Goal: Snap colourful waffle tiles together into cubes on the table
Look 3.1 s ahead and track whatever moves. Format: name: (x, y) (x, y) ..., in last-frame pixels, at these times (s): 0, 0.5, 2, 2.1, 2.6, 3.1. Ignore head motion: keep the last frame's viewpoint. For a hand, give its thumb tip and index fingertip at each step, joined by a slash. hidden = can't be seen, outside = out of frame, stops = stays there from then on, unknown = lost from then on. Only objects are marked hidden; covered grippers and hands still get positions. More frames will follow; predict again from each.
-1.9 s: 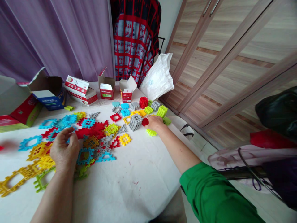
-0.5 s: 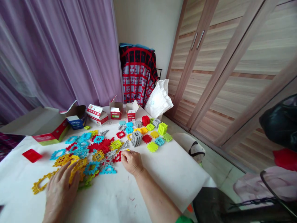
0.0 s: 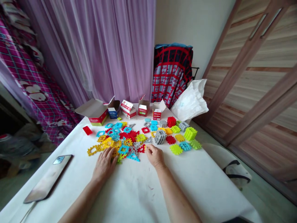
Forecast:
left hand: (117, 155)/(115, 148) (128, 159)/(130, 149) (117, 155)/(118, 149) (117, 154)/(118, 149) (118, 154)/(118, 149) (118, 155)/(121, 146)
right hand: (148, 147)/(145, 147) (147, 148)/(144, 148) (131, 141)/(124, 137) (131, 143)/(124, 141) (130, 146)/(128, 142) (128, 149)/(125, 142)

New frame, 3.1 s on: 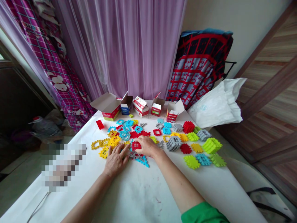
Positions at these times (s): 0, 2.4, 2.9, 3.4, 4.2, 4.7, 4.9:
red waffle tile with cut-out: (136, 146) (189, 122) stops
right hand: (137, 150)/(134, 143) (188, 124)/(194, 120) (187, 123)/(195, 121) (199, 119)/(201, 118) (197, 128)/(191, 129) (197, 127)/(193, 128) (186, 123)/(182, 123)

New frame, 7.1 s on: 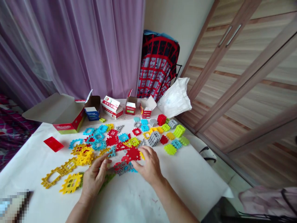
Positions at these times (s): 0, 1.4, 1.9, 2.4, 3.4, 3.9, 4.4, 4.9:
solid red waffle tile: (133, 154) (165, 138) (165, 139) stops
solid red waffle tile: (112, 141) (112, 141) (112, 141) (112, 141) (112, 141) (111, 142) (115, 140) (106, 155)
blue square waffle tile: (123, 138) (123, 138) (123, 138) (124, 138) (122, 151) stops
left hand: (108, 161)/(108, 155) (100, 161)/(99, 156) (100, 161)/(100, 157) (94, 159)/(97, 157) (95, 158)/(99, 156) (94, 158)/(99, 156) (96, 158)/(99, 155) (101, 156)/(101, 155)
right hand: (134, 160)/(137, 149) (165, 141)/(168, 138) (163, 130)/(160, 128) (125, 140)/(125, 136) (136, 135)/(137, 135) (113, 146)/(111, 143) (119, 136)/(117, 140) (114, 151)/(112, 149)

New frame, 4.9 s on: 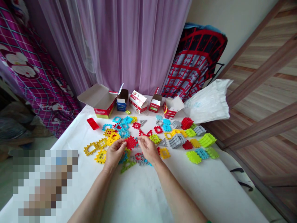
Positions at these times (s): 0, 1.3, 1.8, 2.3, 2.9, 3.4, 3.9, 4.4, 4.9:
solid red waffle tile: (131, 142) (192, 143) (189, 143) stops
red window waffle tile: (136, 125) (136, 125) (136, 125) (136, 125) (136, 125) (136, 125) (136, 125) (136, 126) (141, 131)
left hand: (128, 142)/(126, 142) (125, 142)/(126, 143) (124, 141)/(125, 143) (126, 141)/(125, 143) (126, 143)/(126, 144) (123, 142)/(126, 144) (120, 141)/(124, 144) stops
right hand: (138, 141)/(136, 139) (196, 149)/(200, 147) (188, 147)/(193, 145) (188, 147)/(193, 144) (183, 141)/(181, 136) (146, 143)/(144, 139) (142, 138)/(139, 138) (135, 129)/(136, 126) (147, 128)/(145, 128)

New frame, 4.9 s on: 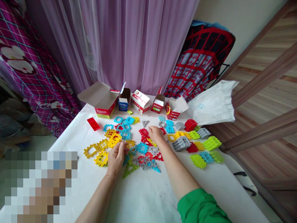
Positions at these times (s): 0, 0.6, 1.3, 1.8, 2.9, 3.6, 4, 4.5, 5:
red window waffle tile: (144, 133) (144, 132) (145, 136) (143, 136) (149, 143) (197, 133) (195, 135) (164, 130) (162, 130)
right hand: (150, 129)/(147, 129) (143, 135)/(147, 131) (149, 137)/(147, 131) (143, 139)/(147, 135) (149, 149)/(154, 140) (196, 139)/(203, 131) (194, 140)/(200, 132) (166, 129)/(172, 124) (161, 131)/(166, 127)

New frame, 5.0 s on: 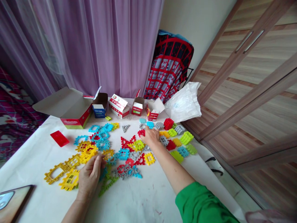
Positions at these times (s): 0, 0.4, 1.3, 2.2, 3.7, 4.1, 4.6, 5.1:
solid red waffle tile: hidden hidden hidden hidden (113, 157) (148, 159) (169, 157) (173, 142)
left hand: (101, 157)/(104, 158) (102, 156)/(104, 159) (99, 156)/(103, 158) (86, 159)/(98, 159) (112, 162)/(109, 166) (152, 165)/(144, 168) (171, 161)/(165, 167) (129, 176)/(131, 167)
right hand: (141, 134)/(146, 130) (141, 135)/(146, 130) (144, 121)/(145, 120) (93, 147)/(91, 142) (119, 157)/(118, 149) (150, 167)/(152, 155) (172, 163)/(174, 155) (174, 145)/(176, 143)

